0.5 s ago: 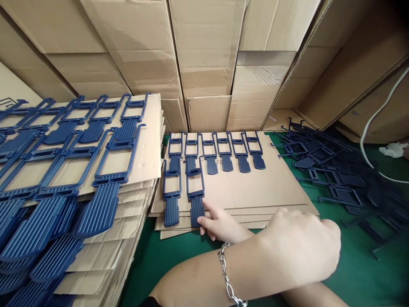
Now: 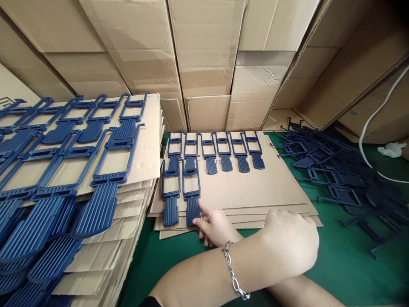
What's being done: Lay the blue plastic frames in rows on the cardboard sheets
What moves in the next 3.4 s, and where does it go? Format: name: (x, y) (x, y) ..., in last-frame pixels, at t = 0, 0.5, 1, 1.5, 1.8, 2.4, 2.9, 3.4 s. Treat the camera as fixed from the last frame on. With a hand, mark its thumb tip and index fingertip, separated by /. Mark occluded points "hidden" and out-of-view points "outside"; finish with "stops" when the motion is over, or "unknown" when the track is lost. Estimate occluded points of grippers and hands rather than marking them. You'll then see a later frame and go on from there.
blue plastic frame: hidden hidden hidden hidden hidden (375, 173) (297, 168) (289, 170)
blue plastic frame: hidden hidden hidden hidden (346, 185) (385, 177) (313, 176) (308, 180)
left hand: (312, 239)/(304, 238) (339, 235)/(325, 234) (298, 230)/(290, 226) (300, 228)/(290, 225) (299, 228)/(291, 226) (305, 186)/(305, 178) (301, 196)/(290, 170) (298, 181)/(283, 174)
right hand: (195, 221)/(193, 204) (224, 194)/(218, 185) (334, 189)/(326, 178) (327, 184)/(320, 175) (325, 181)/(321, 178) (373, 165)/(372, 155) (289, 166)/(279, 163) (286, 167)/(279, 168)

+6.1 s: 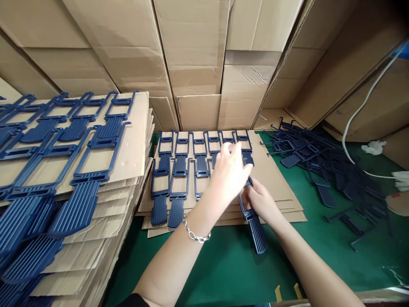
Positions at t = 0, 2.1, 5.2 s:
blue plastic frame: (247, 203) (221, 185) (221, 185)
left hand: (251, 164)/(242, 144) (292, 252)/(288, 251) (328, 272)/(337, 278)
right hand: (245, 184)/(240, 190) (281, 174)/(283, 167) (349, 177)/(372, 164)

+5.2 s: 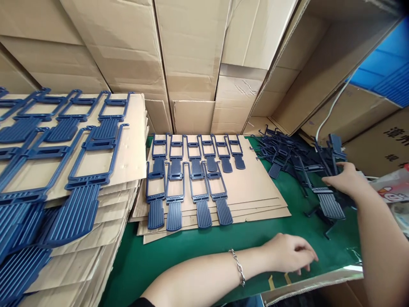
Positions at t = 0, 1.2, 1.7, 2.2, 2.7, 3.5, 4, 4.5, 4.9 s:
blue plastic frame: (316, 181) hidden (216, 161) (216, 161) (222, 164) (239, 186) (236, 185) (240, 189) (240, 189)
blue plastic frame: (337, 158) (263, 156) (255, 160) (214, 145) (206, 143) (192, 140) (204, 144) (234, 153) (250, 169)
bunch of blue plastic frames: (329, 162) (242, 165) (240, 176) (208, 161) (202, 160) (194, 159) (200, 159) (217, 167) (229, 173)
left hand: (311, 258)/(318, 263) (237, 153)/(238, 160) (254, 158)/(257, 161) (231, 144)/(228, 148) unknown
right hand: (322, 176)/(337, 166) (246, 175)/(246, 156) (248, 172)/(247, 159) (256, 167)/(252, 162) (240, 174)/(237, 162) (249, 206)/(245, 196) (240, 202)/(242, 193) (238, 171)/(237, 170) (261, 165)/(254, 157)

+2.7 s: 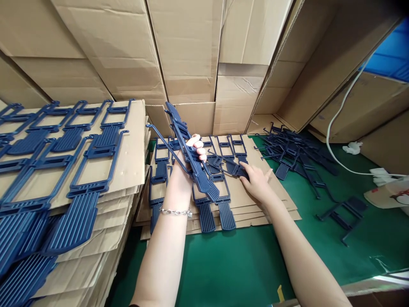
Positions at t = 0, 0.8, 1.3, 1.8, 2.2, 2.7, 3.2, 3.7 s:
blue plastic frame: (224, 165) (243, 189) (240, 187) stops
blue plastic frame: (205, 145) (192, 142) (204, 146) (235, 154) (253, 170) (293, 186) (286, 177) (269, 176)
bunch of blue plastic frames: (201, 163) (192, 163) (198, 162) (217, 170) (230, 176) (241, 175) (207, 151) (192, 151)
right hand: (244, 176)/(241, 163) (253, 210)/(249, 199) (244, 206)/(246, 195) (239, 173)/(239, 172) (264, 166)/(258, 158) (329, 176)/(318, 173) (314, 198)/(323, 193) (301, 196)/(308, 194)

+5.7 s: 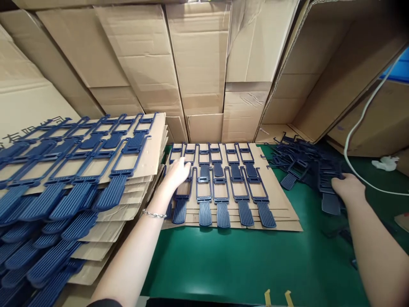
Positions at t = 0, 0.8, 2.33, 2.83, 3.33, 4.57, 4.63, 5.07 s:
blue plastic frame: (184, 187) (184, 187) (200, 189) (202, 190) (206, 191) (211, 192) stops
blue plastic frame: (204, 188) (204, 188) (216, 191) (218, 191) (223, 192) (228, 194) stops
blue plastic frame: (220, 190) (220, 190) (234, 193) (235, 193) (240, 194) (245, 196) stops
blue plastic frame: (239, 188) (239, 188) (252, 191) (252, 191) (257, 191) (263, 193) stops
blue plastic frame: (257, 189) (257, 189) (270, 193) (272, 193) (277, 194) (285, 194) stops
bunch of blue plastic frames: (328, 179) (319, 178) hidden hidden hidden hidden hidden hidden
blue plastic frame: (170, 187) (170, 187) (185, 186) (187, 186) (191, 188) (193, 189) (193, 189) (190, 191)
cardboard sheet: (221, 177) (221, 177) (229, 178) (228, 177) (232, 177) stops
left hand: (190, 163)/(188, 159) (178, 169)/(167, 167) (183, 178)/(180, 170) outside unknown
right hand: (330, 178)/(330, 172) (272, 179)/(271, 182) (283, 181)/(286, 184) (286, 181)/(286, 183) (291, 181)/(291, 182) (297, 180)/(295, 182) stops

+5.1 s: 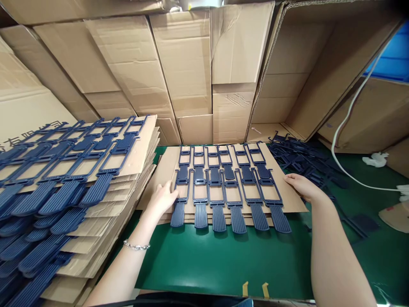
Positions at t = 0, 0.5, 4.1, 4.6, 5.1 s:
blue plastic frame: (201, 192) (201, 192) outside outside hidden
blue plastic frame: (216, 193) (218, 193) (24, 160) stops
blue plastic frame: (233, 194) (234, 194) (49, 159) stops
blue plastic frame: (251, 192) (253, 191) (74, 157) stops
blue plastic frame: (270, 193) (272, 191) (97, 155) stops
blue plastic frame: (182, 191) (182, 191) outside hidden hidden
cardboard sheet: (224, 178) (227, 177) (73, 143) stops
left hand: (176, 189)/(171, 182) (171, 186)/(172, 191) unknown
right hand: (283, 178)/(282, 181) (280, 179)/(279, 178) (209, 173)/(209, 169) (226, 181)/(225, 176) (297, 174)/(305, 174)

